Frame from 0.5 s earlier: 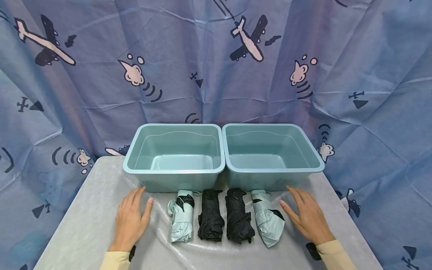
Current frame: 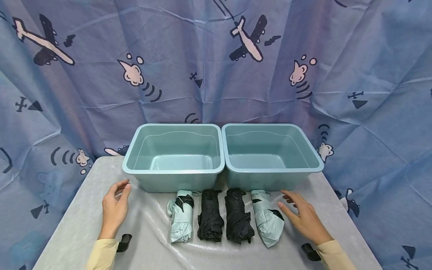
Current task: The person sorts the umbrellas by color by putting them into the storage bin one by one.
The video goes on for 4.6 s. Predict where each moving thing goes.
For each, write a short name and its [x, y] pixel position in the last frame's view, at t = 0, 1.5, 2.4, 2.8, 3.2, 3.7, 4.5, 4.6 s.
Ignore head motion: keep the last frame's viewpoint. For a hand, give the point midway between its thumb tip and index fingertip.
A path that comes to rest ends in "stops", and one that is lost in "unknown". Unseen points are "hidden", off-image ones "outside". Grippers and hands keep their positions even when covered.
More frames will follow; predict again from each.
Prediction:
mint green folded umbrella: [267, 218] [267, 218] [267, 218] [263, 219] [264, 218] [272, 213] [270, 200] [268, 195]
left hand: [136, 181] [140, 145] stops
right hand: [286, 195] [279, 201] [269, 209] [262, 210] [265, 210] [275, 205] [277, 193] [274, 188]

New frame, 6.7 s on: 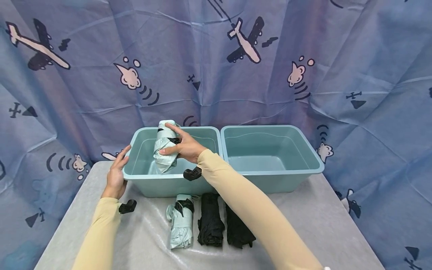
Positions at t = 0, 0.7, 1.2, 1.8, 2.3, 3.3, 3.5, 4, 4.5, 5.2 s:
mint green folded umbrella: [167, 146] [160, 151] [158, 152] [150, 153] [147, 154] [148, 159] [147, 162] [148, 164] [153, 166] [153, 166]
right hand: [171, 138] [164, 142] [162, 143] [153, 145] [151, 147] [149, 150] [148, 150] [148, 151] [147, 151] [156, 143]

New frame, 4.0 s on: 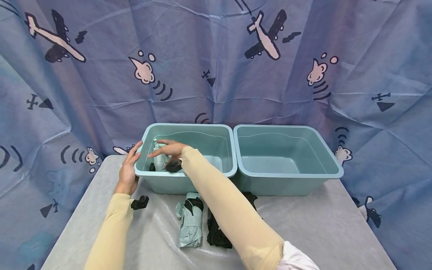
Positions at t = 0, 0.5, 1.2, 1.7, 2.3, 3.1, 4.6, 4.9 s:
right hand: [160, 148] [159, 148] [168, 140] [173, 141] [194, 148] [233, 172] [265, 208] [259, 211]

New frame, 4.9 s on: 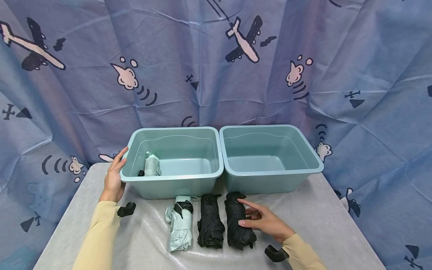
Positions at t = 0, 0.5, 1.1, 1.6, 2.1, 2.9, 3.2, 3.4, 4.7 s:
black folded umbrella: [238, 221] [239, 220] [237, 220] [242, 220] [246, 221] [254, 199] [256, 177] [255, 168] [243, 142]
right hand: [246, 209] [237, 211] [233, 213] [240, 212] [246, 211] [257, 189] [261, 168] [261, 158] [246, 134]

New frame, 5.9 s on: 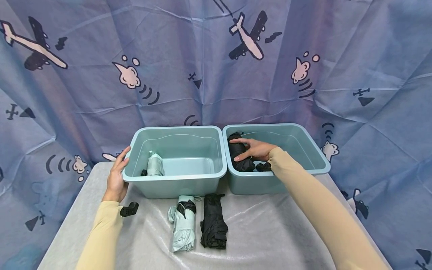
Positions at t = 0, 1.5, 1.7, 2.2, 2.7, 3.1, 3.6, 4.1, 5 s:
black folded umbrella: [240, 153] [238, 161] stops
right hand: [239, 150] [239, 156] [239, 156] [241, 154] [244, 146] [246, 148] [250, 159] [248, 180] [235, 208]

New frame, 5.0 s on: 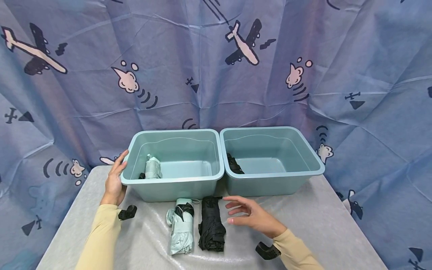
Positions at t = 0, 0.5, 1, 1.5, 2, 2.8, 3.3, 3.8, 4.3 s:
black folded umbrella: [212, 224] [212, 224] [212, 224] [211, 224] [209, 224] [213, 222] [217, 224] [224, 212] [234, 192]
right hand: [232, 209] [226, 214] [224, 214] [214, 216] [208, 219] [212, 219] [218, 218] [225, 209] [236, 191]

